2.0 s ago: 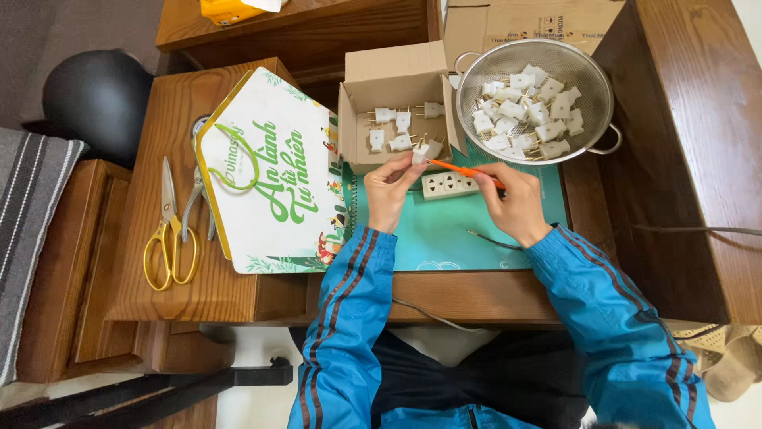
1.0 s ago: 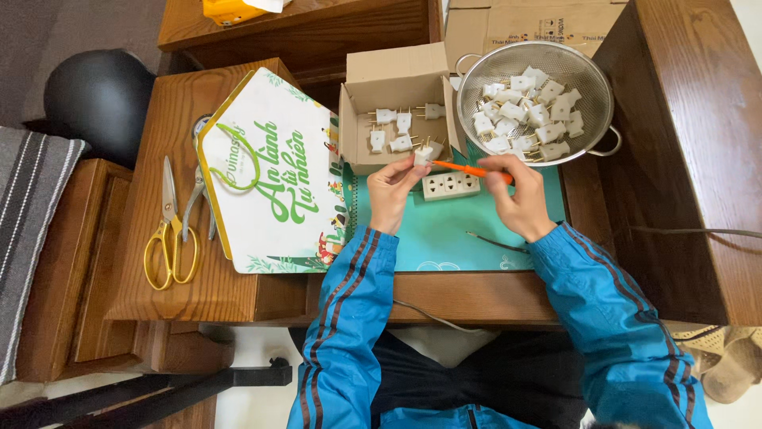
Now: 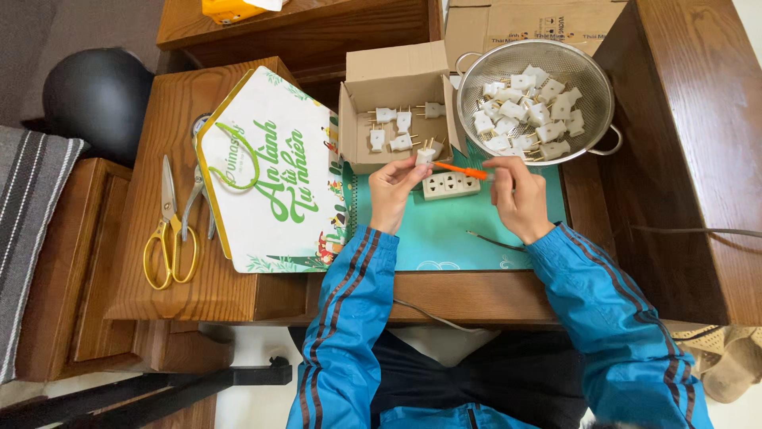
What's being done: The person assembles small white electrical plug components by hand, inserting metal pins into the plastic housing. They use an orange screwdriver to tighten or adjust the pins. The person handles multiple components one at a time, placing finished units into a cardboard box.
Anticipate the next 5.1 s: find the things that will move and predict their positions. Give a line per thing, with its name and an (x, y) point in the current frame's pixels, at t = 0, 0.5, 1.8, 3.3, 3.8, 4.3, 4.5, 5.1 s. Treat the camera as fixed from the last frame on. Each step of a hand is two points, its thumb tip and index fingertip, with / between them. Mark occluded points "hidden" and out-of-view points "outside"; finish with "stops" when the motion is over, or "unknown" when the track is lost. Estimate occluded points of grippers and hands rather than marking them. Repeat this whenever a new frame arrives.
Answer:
orange screwdriver: (469, 172) (471, 173) (490, 160) (476, 160) (466, 171) (455, 218) (478, 186) (493, 159)
white plug housing base half: (425, 157) (426, 158) (441, 170) (455, 181) (413, 165) (409, 158) (413, 160) (450, 201)
white plug housing cover half: (425, 156) (426, 157) (441, 170) (454, 180) (413, 164) (409, 158) (413, 160) (450, 200)
left hand: (427, 168)/(421, 158) (423, 163)/(422, 156) (434, 173)/(437, 154) (456, 187)/(458, 172) (409, 161)/(408, 149) (401, 159)/(404, 138) (407, 161)/(408, 140) (447, 199)/(457, 183)
right hand: (502, 169)/(487, 166) (487, 173)/(484, 168) (476, 176)/(472, 165) (474, 174)/(458, 172) (464, 191)/(458, 176) (460, 227)/(449, 219) (478, 197)/(466, 187) (490, 169)/(484, 158)

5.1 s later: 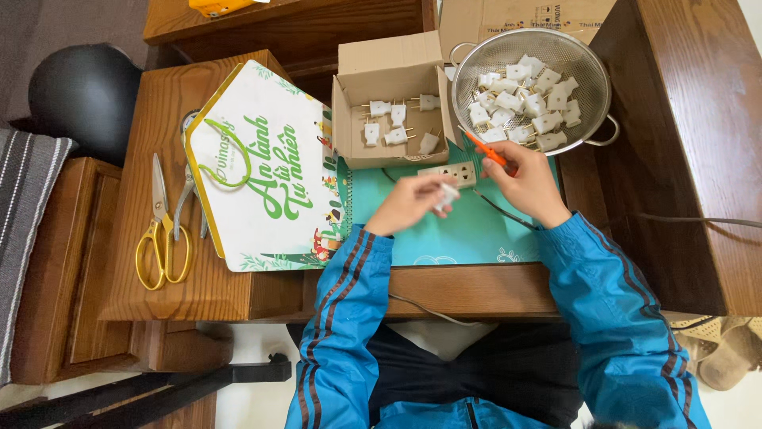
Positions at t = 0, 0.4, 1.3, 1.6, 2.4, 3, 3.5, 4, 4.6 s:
orange screwdriver: (488, 151) (488, 152) (485, 154) (485, 155) (483, 156) (478, 160) (468, 176) (480, 162) (479, 162)
white plug housing base half: (445, 195) (445, 198) (443, 204) (445, 209) (450, 210) (446, 193) (456, 194) (443, 229) (443, 228)
white plug housing cover half: (445, 194) (443, 196) (440, 201) (429, 192) hidden hidden hidden hidden (415, 213)
left hand: (442, 193)/(452, 177) (450, 213)/(458, 206) (450, 210)/(454, 193) (426, 192)/(436, 182) (451, 221)/(454, 207) (443, 194)/(446, 186) (453, 205)/(454, 185) (438, 234)/(441, 229) (419, 226)/(422, 210)
right hand: (486, 162)/(479, 150) (487, 164)/(479, 152) (484, 167)/(477, 153) (484, 166)/(478, 154) (483, 168)/(475, 155) (480, 171)/(472, 159) (462, 185)/(461, 181) (475, 169)/(475, 169) (475, 170)/(475, 170)

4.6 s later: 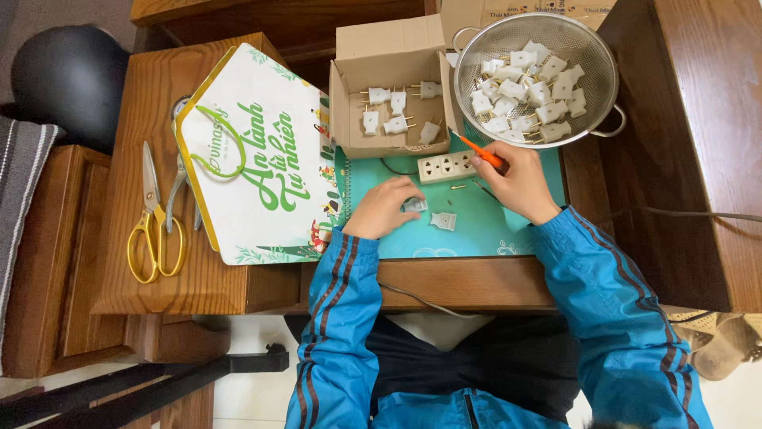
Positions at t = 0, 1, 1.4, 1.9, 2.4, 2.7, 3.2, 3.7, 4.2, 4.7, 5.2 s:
orange screwdriver: (481, 153) (468, 174) (459, 183) (468, 194) (471, 175) (464, 174) (454, 174) (452, 178) (454, 180) (448, 177) (454, 188)
white plug housing cover half: (414, 205) (423, 204) (421, 203) (420, 183) (412, 164) (421, 167) (425, 167) (423, 163) (425, 163) (422, 164) (420, 180)
left hand: (418, 218)/(421, 202) (430, 185)/(434, 180) (421, 214)/(421, 195) (419, 191)/(420, 181) (403, 160)/(412, 158) (412, 164)/(420, 161) (422, 171)/(423, 165) (422, 172)/(420, 164) (427, 175)/(421, 165) (426, 174)/(421, 167) (429, 192)/(419, 175)
right hand: (476, 162)/(477, 161) (460, 179)/(457, 176) (461, 191)/(457, 187) (475, 200)/(473, 195) (467, 180)/(461, 169) (462, 180)/(455, 170) (461, 179)/(459, 171) (454, 182)/(453, 177) (458, 183)/(448, 179) (461, 179)/(456, 179) (453, 190)/(447, 184)

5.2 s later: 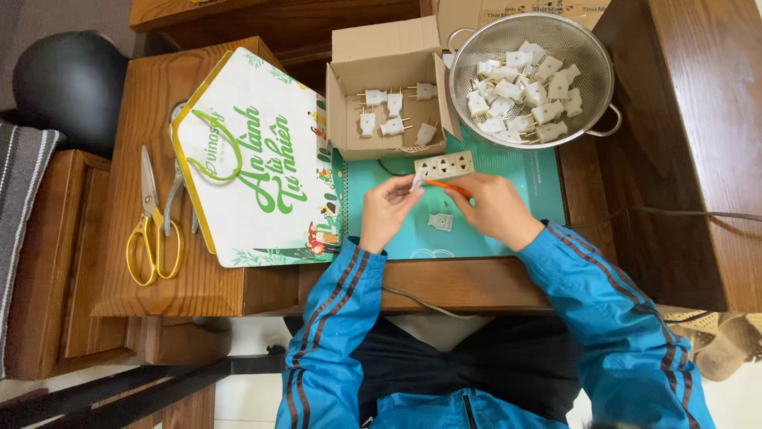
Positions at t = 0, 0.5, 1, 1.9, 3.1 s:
orange screwdriver: (451, 188) (435, 209) (428, 210) (426, 209) (427, 158)
white plug housing cover half: (417, 181) (407, 200) (411, 200) (411, 198) (415, 205)
left hand: (426, 193)/(416, 176) (406, 207)/(405, 197) (407, 207)/(409, 197) (410, 208)/(412, 191) (399, 173)/(403, 166)
right hand: (450, 191)/(444, 185) (437, 215)/(434, 207) (439, 219)/(440, 220) (439, 217)/(441, 221) (434, 163)/(438, 154)

